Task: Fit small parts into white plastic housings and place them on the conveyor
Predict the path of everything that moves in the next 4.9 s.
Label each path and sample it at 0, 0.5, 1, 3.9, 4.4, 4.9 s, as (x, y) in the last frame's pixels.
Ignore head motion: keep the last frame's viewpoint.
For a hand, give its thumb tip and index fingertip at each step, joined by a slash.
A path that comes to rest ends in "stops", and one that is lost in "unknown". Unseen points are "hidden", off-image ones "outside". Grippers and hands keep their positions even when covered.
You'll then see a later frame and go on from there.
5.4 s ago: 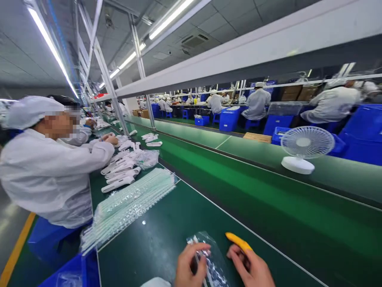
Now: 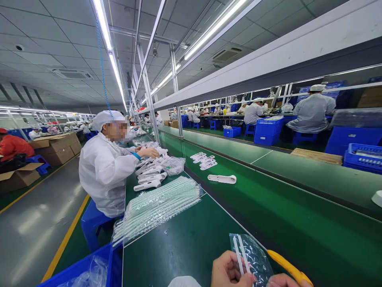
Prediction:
white plastic housing: (222, 179) (222, 179) (222, 179) hidden outside outside
clear plastic sheet of small round parts: (252, 261) (253, 262) (252, 285) hidden (252, 269) outside

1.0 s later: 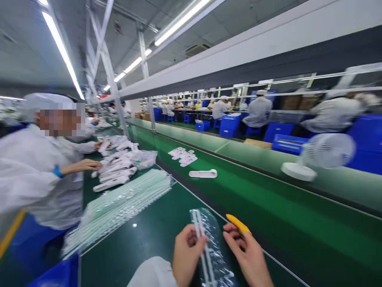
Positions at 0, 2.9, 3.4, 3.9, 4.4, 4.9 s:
white plastic housing: (203, 174) hidden (219, 251) (238, 260) (249, 273) (250, 276)
clear plastic sheet of small round parts: (210, 249) hidden (210, 237) (223, 266) stops

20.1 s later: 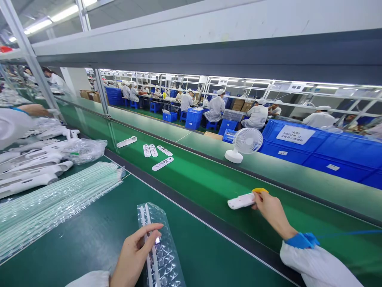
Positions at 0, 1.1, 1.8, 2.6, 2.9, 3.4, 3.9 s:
white plastic housing: (245, 200) (185, 240) (185, 241) (216, 204) (226, 207) (241, 217) (241, 217)
clear plastic sheet of small round parts: (161, 246) (168, 255) (168, 255) (167, 250) (169, 251) (169, 250) (170, 245)
left hand: (161, 226)/(164, 226) (173, 249)/(173, 233) (174, 249)/(175, 235) (168, 239)/(169, 219) (168, 237)/(170, 218) (163, 231)/(154, 204) (166, 231)/(158, 219)
right hand: (253, 190)/(252, 199) (207, 233)/(210, 247) (219, 231)/(219, 248) (231, 210)/(225, 201) (237, 213)/(228, 202) (174, 225)/(179, 227) (179, 222)/(180, 218)

